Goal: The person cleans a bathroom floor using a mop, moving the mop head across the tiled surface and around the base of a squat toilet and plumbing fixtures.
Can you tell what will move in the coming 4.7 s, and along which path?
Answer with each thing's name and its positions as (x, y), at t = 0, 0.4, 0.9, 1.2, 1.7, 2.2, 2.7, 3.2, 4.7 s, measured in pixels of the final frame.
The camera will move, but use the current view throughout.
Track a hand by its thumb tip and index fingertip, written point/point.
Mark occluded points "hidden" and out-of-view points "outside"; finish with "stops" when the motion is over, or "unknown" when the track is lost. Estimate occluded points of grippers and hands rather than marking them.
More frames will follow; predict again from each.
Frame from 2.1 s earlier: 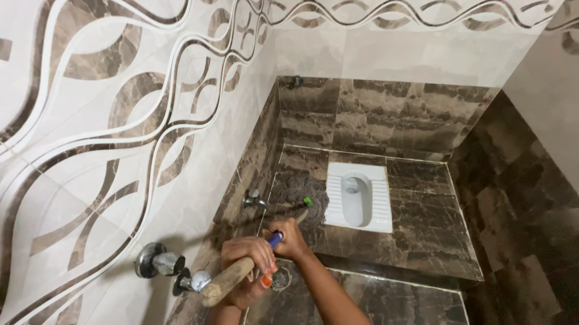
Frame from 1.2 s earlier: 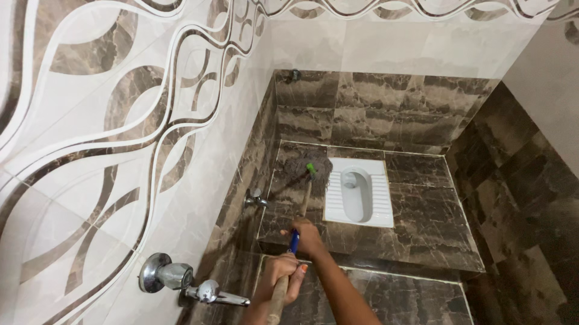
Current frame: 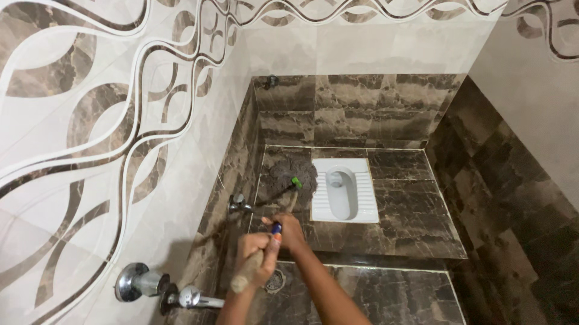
wooden-handled mop with grey head: (278, 227) (263, 234) (272, 247) (292, 246) (328, 249) (353, 279) (408, 318) (391, 316) (388, 304)
left hand: (278, 236)/(269, 257) (243, 214)/(245, 242) (216, 209)/(221, 239) (239, 219)/(238, 246) (304, 248)/(305, 253) (295, 254)/(292, 269) (403, 316)/(398, 323) (410, 304)/(383, 320) (393, 319)/outside
right hand: (266, 229)/(275, 230) (256, 234)/(262, 231) (277, 250)/(276, 248) (292, 253)/(296, 249) (323, 241)/(330, 251) (341, 264)/(348, 271) (388, 310)/(393, 305) (373, 305)/(377, 304) (370, 288)/(376, 295)

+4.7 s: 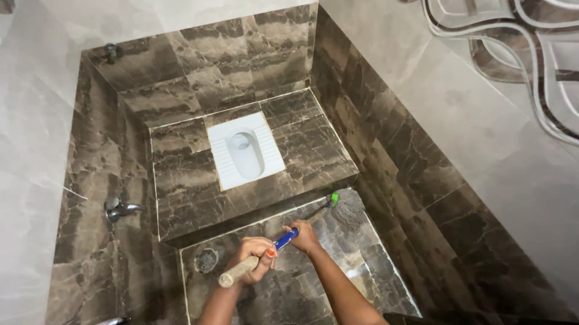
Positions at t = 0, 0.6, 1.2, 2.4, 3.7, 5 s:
wooden-handled mop with grey head: (289, 237) (293, 257) (291, 296) (307, 303) (296, 309) outside
left hand: (274, 251)/(271, 262) (285, 272)/(278, 286) (280, 314)/outside outside outside outside
right hand: (283, 228)/(290, 232) (280, 248)/(296, 249) (286, 283)/(293, 286) (295, 289)/(300, 288) (289, 295)/(296, 293) (283, 306)/(299, 310)

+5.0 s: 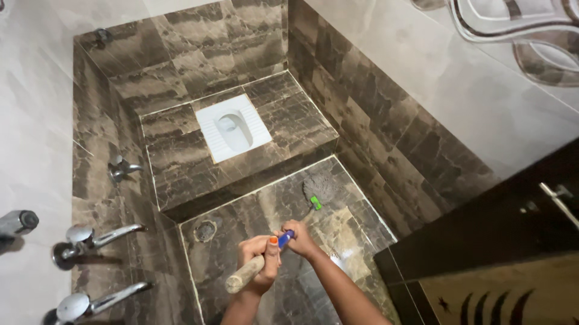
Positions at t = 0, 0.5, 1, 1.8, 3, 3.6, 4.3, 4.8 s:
wooden-handled mop with grey head: (288, 237) (302, 244) (302, 245) (297, 240) (308, 256) (306, 272) (278, 283) (267, 306)
left hand: (276, 236)/(275, 257) (301, 249)/(299, 263) (303, 247)/(301, 261) (295, 239)/(293, 253) (309, 262)/(313, 278) (329, 320)/(319, 324) (299, 324)/outside outside
right hand: (275, 233)/(290, 237) (292, 247)/(296, 230) (299, 244)/(297, 227) (296, 241)/(295, 223) (302, 255)/(297, 237) (302, 265)/(296, 254) (265, 275)/(273, 270) (250, 287)/(266, 288)

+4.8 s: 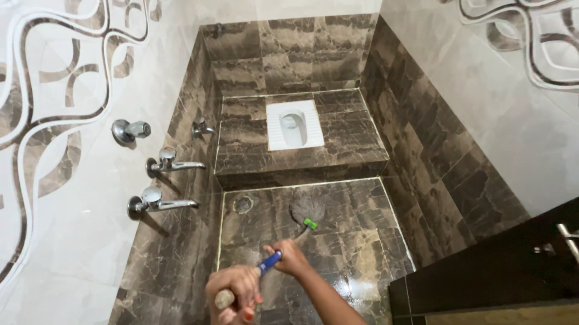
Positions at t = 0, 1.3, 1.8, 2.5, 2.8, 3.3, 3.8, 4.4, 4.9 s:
wooden-handled mop with grey head: (273, 259) (327, 230) (324, 224) (337, 229) (338, 228) (351, 231) (356, 238) (343, 228) (347, 209)
left hand: (248, 310)/(243, 304) (309, 252)/(307, 266) (303, 222)/(300, 239) (319, 244)/(321, 250) (316, 230)/(315, 246) (337, 250)/(338, 258) (353, 268)/(347, 274) (339, 260)/(336, 264) (342, 241)/(329, 250)
right hand: (263, 250)/(276, 258) (314, 226)/(324, 229) (307, 225)/(320, 227) (324, 225)/(331, 229) (322, 218)/(331, 227) (338, 229)/(338, 229) (341, 224)/(349, 235) (327, 216)/(337, 223) (333, 200)/(344, 210)

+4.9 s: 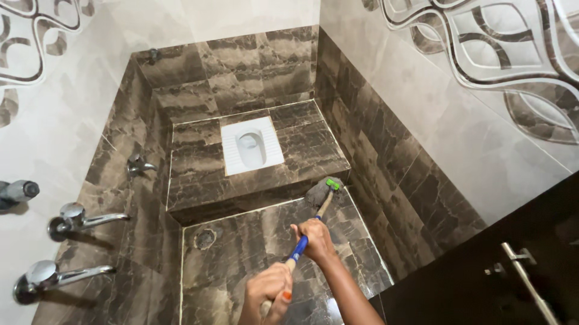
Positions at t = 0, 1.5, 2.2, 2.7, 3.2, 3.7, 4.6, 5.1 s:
wooden-handled mop with grey head: (303, 242) (320, 233) (322, 235) (321, 241) (326, 239) (320, 244) (326, 235) (321, 239)
left hand: (288, 292)/(279, 301) (296, 280)/(297, 286) (313, 269)/(307, 278) (312, 300)/(299, 310) (321, 279)/(311, 289) (306, 283)/(301, 295) (320, 273)/(313, 283) (305, 285)/(301, 296)
right hand: (294, 229)/(306, 238) (307, 214)/(321, 226) (311, 223)/(317, 230) (306, 225)/(319, 235) (312, 224)/(323, 233) (306, 235)/(315, 240) (315, 223)/(323, 230) (306, 226)/(319, 234)

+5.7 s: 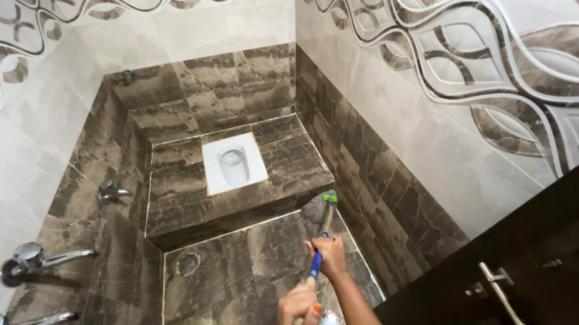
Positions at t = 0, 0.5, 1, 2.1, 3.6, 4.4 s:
wooden-handled mop with grey head: (318, 258) (302, 270) (308, 293) (299, 285) (286, 296) (306, 281)
left hand: (321, 303)/(311, 311) (283, 305)/(279, 324) outside (280, 312)/(277, 314) (259, 317)/outside (299, 320)/outside
right hand: (306, 243)/(316, 252) (291, 258)/(297, 263) (295, 277)/(305, 286) (286, 273)/(298, 280) (274, 279)/(285, 286) (292, 273)/(304, 277)

